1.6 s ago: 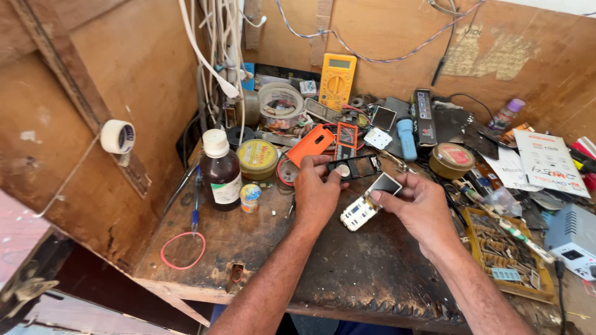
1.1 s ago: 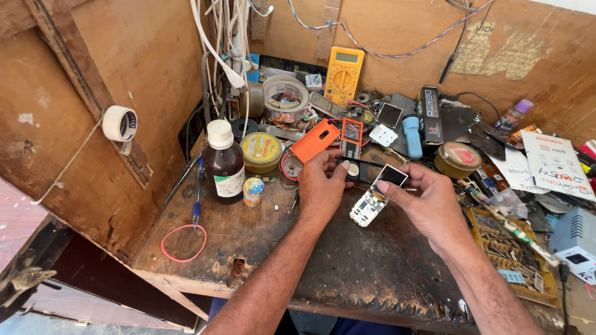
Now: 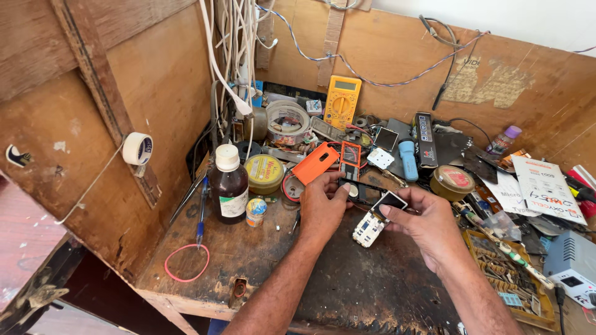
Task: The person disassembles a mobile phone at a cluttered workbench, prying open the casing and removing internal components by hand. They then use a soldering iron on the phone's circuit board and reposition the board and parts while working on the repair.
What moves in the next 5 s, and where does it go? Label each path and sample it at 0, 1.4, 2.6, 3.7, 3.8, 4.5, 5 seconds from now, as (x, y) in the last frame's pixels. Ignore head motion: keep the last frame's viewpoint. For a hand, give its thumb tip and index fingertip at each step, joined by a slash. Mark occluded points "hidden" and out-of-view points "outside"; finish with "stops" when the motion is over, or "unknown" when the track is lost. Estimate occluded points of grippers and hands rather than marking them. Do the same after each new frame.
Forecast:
phone circuit board with screen: (379, 219) (375, 207) (382, 209) (388, 208) (389, 208) (382, 197) (380, 199)
black phone housing frame: (365, 194) (363, 217) (382, 220) (382, 213) (381, 211) (374, 207) (390, 220)
left hand: (347, 185)/(345, 174) (349, 184)/(350, 184) (356, 196)/(361, 190) (364, 195)/(368, 180) (364, 192)/(369, 177) (376, 211)/(366, 171) (373, 205)/(359, 171)
right hand: (386, 208)/(387, 198) (372, 196)/(366, 181) (384, 207)/(385, 193) (376, 224)/(381, 211) (377, 218)/(381, 210) (380, 199)/(385, 196) (378, 201)/(382, 198)

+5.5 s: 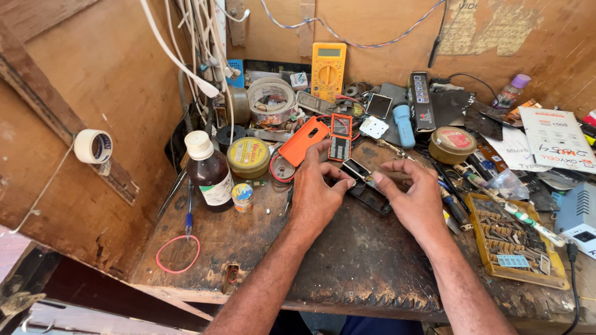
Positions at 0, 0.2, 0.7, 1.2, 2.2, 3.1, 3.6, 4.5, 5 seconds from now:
phone circuit board with screen: (367, 178) (368, 178) (370, 178) (370, 178) (368, 177) (367, 179) (367, 174) (338, 209) (350, 212)
left hand: (351, 184)/(327, 143) (353, 183)/(330, 144) (353, 184)/(332, 146) (351, 183)/(329, 147) (347, 182)/(330, 147) (338, 178)/(332, 154) (331, 178)/(324, 154) (314, 190)/(315, 173) (336, 222)/(326, 178)
right hand: (376, 180)/(386, 170) (373, 190)/(384, 171) (377, 187)/(389, 164) (376, 188)/(386, 170) (375, 196)/(382, 177) (360, 182)/(371, 168) (359, 174)/(368, 167) (343, 222)/(344, 210) (372, 204)/(379, 185)

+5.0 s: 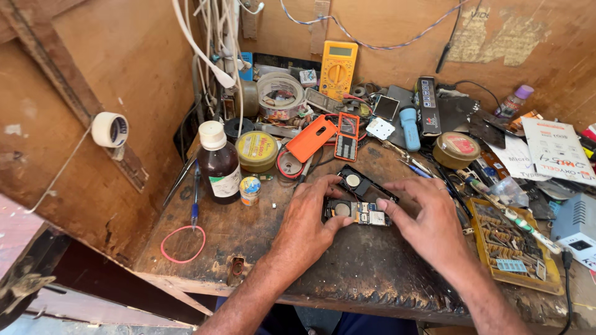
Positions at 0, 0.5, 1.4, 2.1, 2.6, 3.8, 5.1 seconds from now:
phone circuit board with screen: (359, 212) (359, 210) (359, 210) (360, 205) (368, 204) stops
black phone housing frame: (367, 187) (362, 185) (365, 178) (365, 178) (373, 179) (379, 177) (381, 176)
left hand: (346, 221)/(339, 177) (341, 217)/(337, 174) (342, 218)/(341, 177) (347, 215)/(340, 181) (355, 178)/(349, 179) (355, 188)/(343, 186) (349, 192)/(335, 192)
right hand: (381, 205)/(388, 187) (382, 190)/(386, 188) (385, 174)/(388, 172) (384, 176)/(388, 174) (386, 178)/(392, 176) (393, 175)/(397, 174) (395, 173)/(400, 172)

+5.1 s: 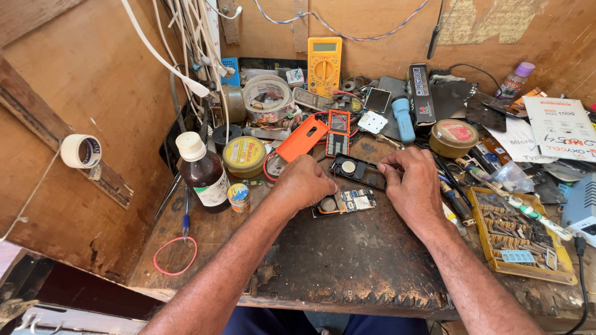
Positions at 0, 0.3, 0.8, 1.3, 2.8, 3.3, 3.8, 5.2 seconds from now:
black phone housing frame: (359, 172) (359, 172) (359, 173) (357, 172) (356, 164) (354, 164) (348, 164) (354, 163)
left hand: (335, 190)/(321, 192) (334, 190)/(322, 193) (329, 223)/(322, 180) (326, 220)/(317, 173) (343, 182)/(356, 150) (336, 184)/(350, 151) (335, 186)/(337, 156) (340, 186)/(343, 153)
right hand: (381, 167)/(386, 165) (381, 168)/(386, 166) (382, 163)/(391, 161) (369, 192)/(367, 161) (373, 190)/(372, 177) stops

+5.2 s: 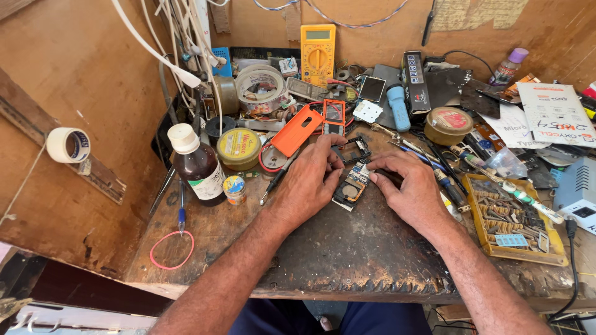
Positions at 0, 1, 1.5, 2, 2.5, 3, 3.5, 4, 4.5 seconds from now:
phone circuit board with screen: (353, 184) (352, 185) (349, 179) (345, 183) stops
black phone housing frame: (351, 151) (350, 152) (349, 146) (347, 150) (346, 153) (347, 150) (342, 148) (336, 150) (337, 150)
left hand: (338, 174)/(340, 140) (338, 173)/(344, 143) (335, 162)/(329, 136) (333, 168)/(332, 140) (332, 165)/(330, 138) (332, 162)/(327, 136) (327, 157)/(318, 131) (319, 146)/(314, 130) (334, 167)/(323, 135)
right hand: (372, 177)/(371, 168) (371, 178)/(370, 169) (372, 178)/(369, 168) (356, 195)/(346, 175) (360, 191)/(346, 184) (361, 190)/(349, 183) (353, 171)/(353, 160) (341, 171)/(346, 167) (344, 170)/(348, 166)

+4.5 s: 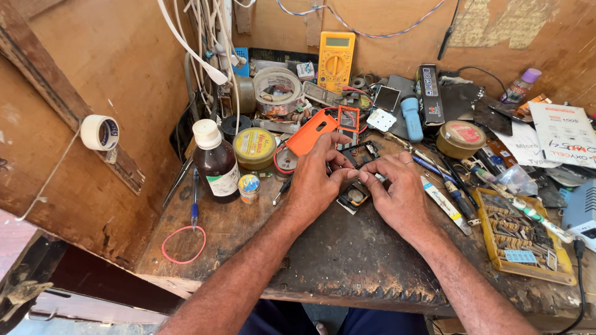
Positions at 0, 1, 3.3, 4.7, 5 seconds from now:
phone circuit board with screen: (359, 192) (363, 191) (394, 174) stops
right hand: (362, 176)/(366, 173) (362, 177)/(368, 168) (556, 233)/(573, 218) (390, 210)/(392, 203) (389, 214)/(390, 207)

